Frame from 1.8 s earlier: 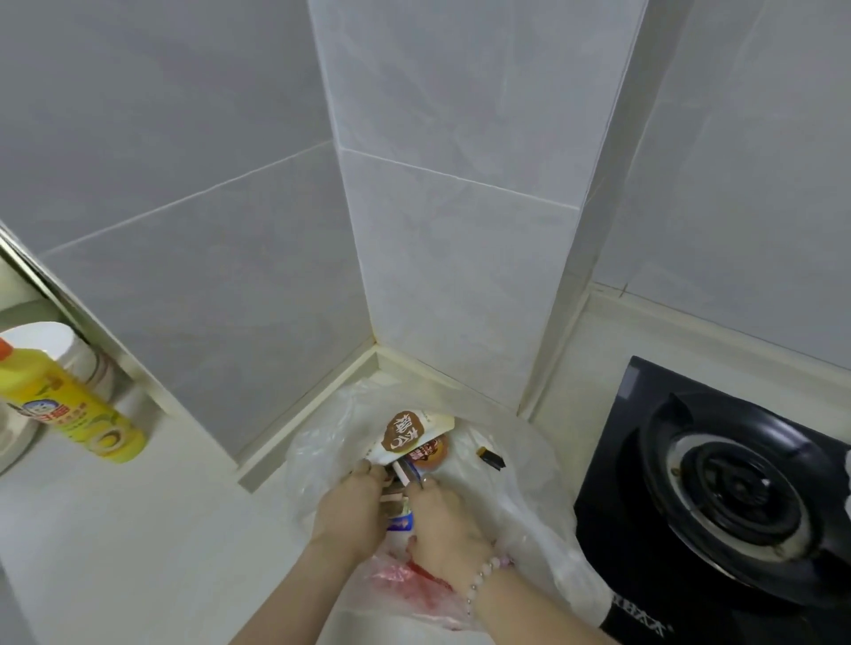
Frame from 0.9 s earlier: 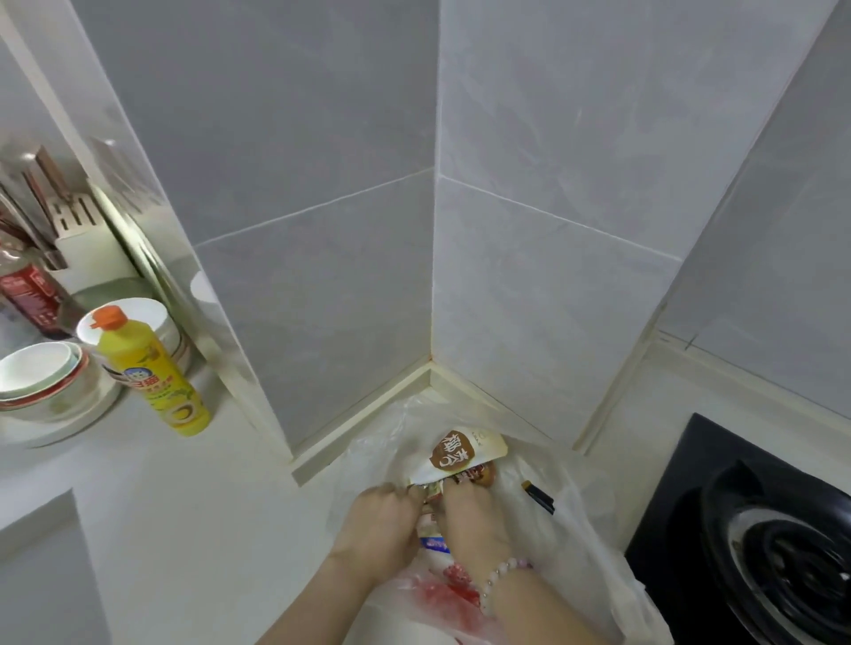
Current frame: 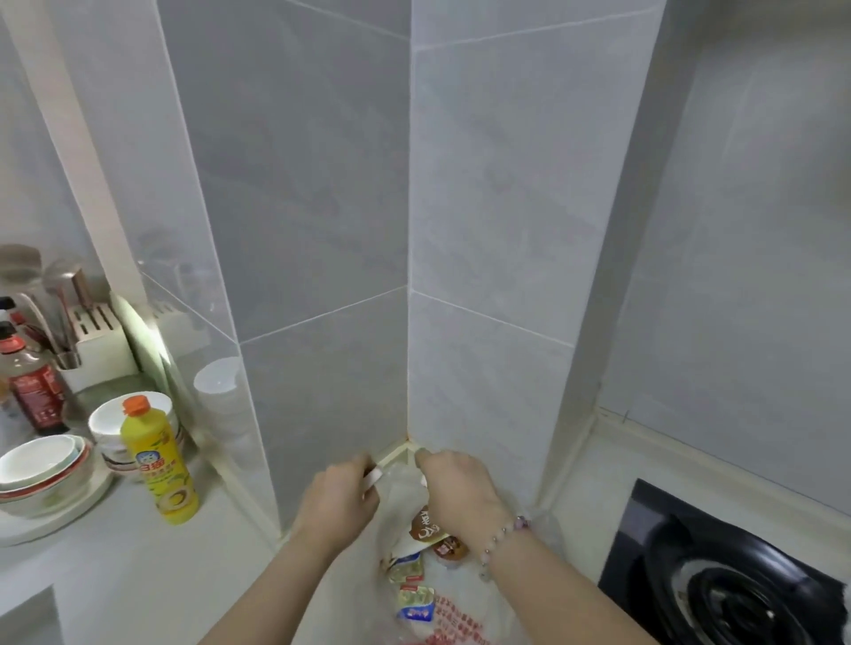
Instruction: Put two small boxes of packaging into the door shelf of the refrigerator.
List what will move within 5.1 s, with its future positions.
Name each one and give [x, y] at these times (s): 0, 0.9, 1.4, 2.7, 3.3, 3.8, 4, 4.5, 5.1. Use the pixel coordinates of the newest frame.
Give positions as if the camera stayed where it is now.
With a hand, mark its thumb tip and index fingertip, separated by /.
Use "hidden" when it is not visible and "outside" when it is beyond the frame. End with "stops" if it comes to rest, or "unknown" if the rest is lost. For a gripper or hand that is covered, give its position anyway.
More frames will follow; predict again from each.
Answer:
small white sealed box: [371, 477] outside hidden hidden hidden hidden hidden hidden hidden
small white sealed box: [422, 468] outside hidden hidden hidden hidden hidden hidden hidden
left hand: [371, 474]/[371, 469] outside unknown
right hand: [447, 487]/[428, 464] outside unknown

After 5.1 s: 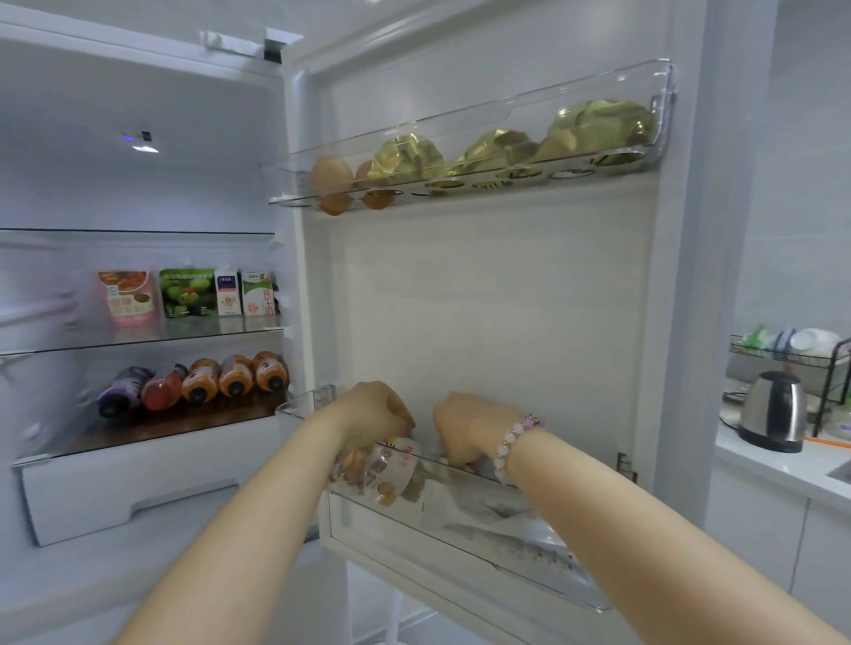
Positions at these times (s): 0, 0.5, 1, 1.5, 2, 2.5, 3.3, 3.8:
left hand: [412, 426]/[418, 423] [414, 424]/[424, 419] [501, 372]/[491, 327] outside unknown
right hand: [445, 450]/[443, 435] [448, 439]/[461, 431] [548, 387]/[540, 351] outside unknown

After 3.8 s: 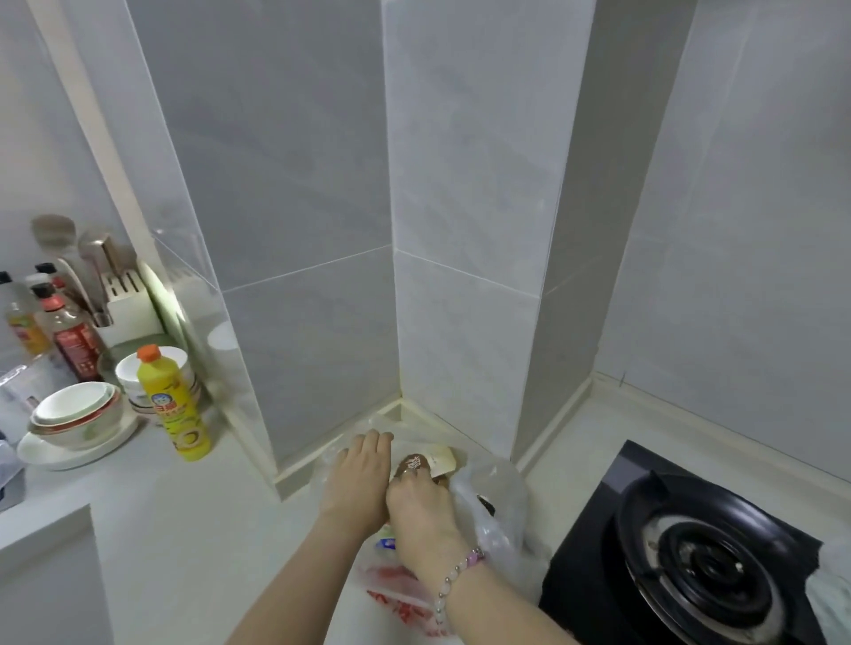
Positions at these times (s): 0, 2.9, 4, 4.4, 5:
small box with blue, green and red lid: [387, 539] [384, 503] outside hidden hidden
left hand: [374, 531]/[385, 474] [381, 463]/[377, 448] outside unknown
right hand: [416, 509]/[404, 484] [405, 505]/[399, 468] outside unknown

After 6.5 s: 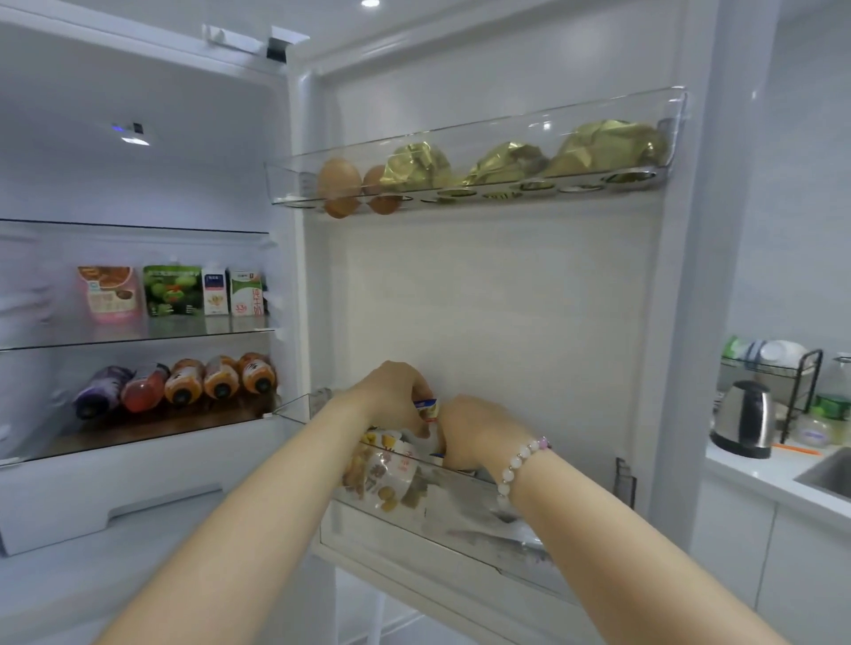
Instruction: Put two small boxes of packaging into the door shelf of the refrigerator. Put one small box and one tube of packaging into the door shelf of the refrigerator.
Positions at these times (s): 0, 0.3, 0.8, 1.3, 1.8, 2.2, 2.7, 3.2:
small box with blue, green and red lid: [425, 407] [434, 417] [469, 457] [477, 457] [475, 454] hidden hidden hidden
small box with blue, green and red lid: [441, 456] [452, 456] [464, 462] [477, 467] [477, 467] hidden hidden hidden
left hand: [430, 432]/[432, 402] [439, 435]/[436, 410] [474, 456]/[472, 445] [466, 458]/[471, 445] [480, 394]/[485, 370] [628, 393]/[613, 357] outside unknown
right hand: [450, 446]/[460, 444] [463, 455]/[478, 455] [513, 436]/[508, 432] [516, 444]/[512, 440] [537, 429]/[544, 429] [769, 415]/[792, 387] outside unknown

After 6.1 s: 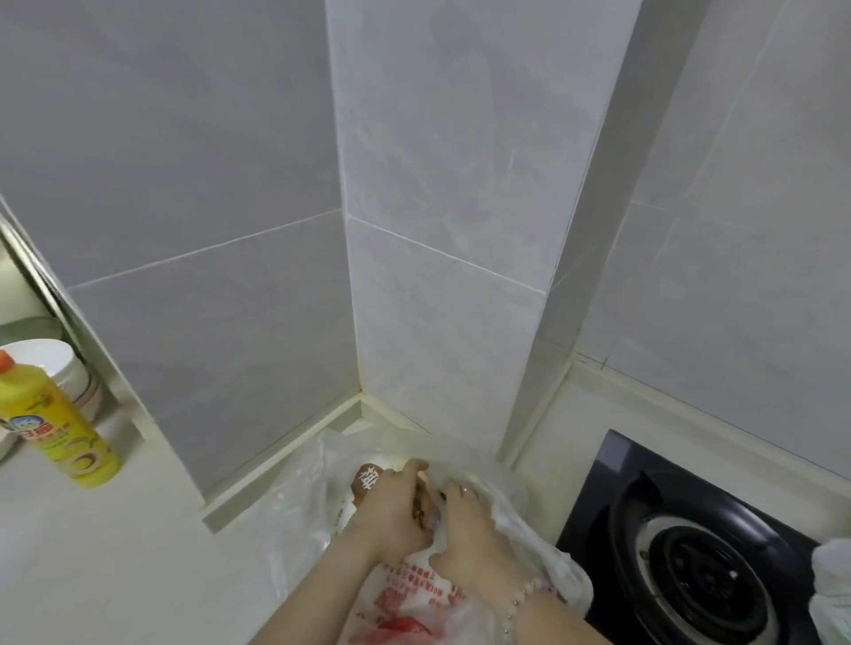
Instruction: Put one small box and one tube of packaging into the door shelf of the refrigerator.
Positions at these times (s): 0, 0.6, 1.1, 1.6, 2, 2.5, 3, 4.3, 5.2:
black tube packet with orange tip: hidden [456, 510] [452, 517] [447, 524] [444, 529] [315, 414] [181, 544] hidden hidden
small round cup with orange lid: [423, 503] [416, 547] [476, 519] [483, 516] [481, 517] [396, 427] [332, 479] hidden hidden
left hand: [424, 522]/[428, 468] [426, 541]/[418, 521] [446, 520]/[455, 479] [458, 520]/[459, 499] [404, 512]/[420, 499] [312, 417]/[283, 418] [178, 556]/[120, 562] unknown
right hand: [432, 537]/[443, 471] [409, 564]/[397, 508] [458, 543]/[452, 494] [467, 522]/[464, 476] [466, 538]/[465, 488] [385, 457]/[376, 390] [314, 540]/[305, 443] unknown

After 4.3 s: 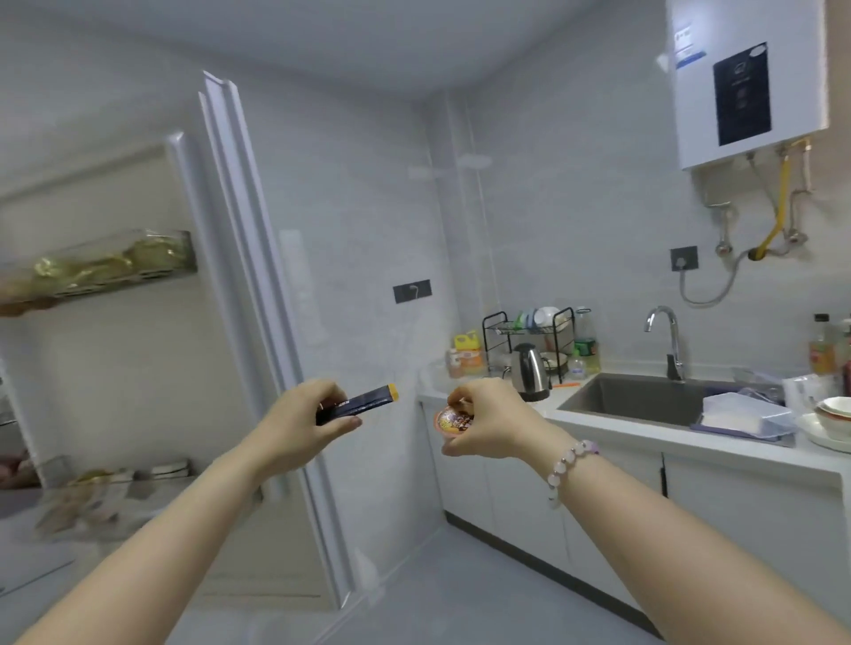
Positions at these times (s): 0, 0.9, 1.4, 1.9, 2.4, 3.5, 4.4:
black tube packet with orange tip: [359, 404] [121, 442] [227, 476] [196, 477] stops
small round cup with orange lid: [455, 420] [162, 389] [179, 395] [169, 395] [109, 434] [106, 476] hidden
left hand: [355, 416]/[342, 414] [133, 454]/[130, 442] [217, 487]/[224, 475] [142, 446]/[166, 437] [118, 432]/[121, 432] [154, 474]/[121, 474] [152, 439]/[131, 438]
right hand: [445, 441]/[446, 398] [141, 406]/[156, 363] [161, 412]/[171, 374] [144, 415]/[165, 375] [95, 454]/[112, 386] [143, 465]/[155, 412] [153, 454]/[159, 419]

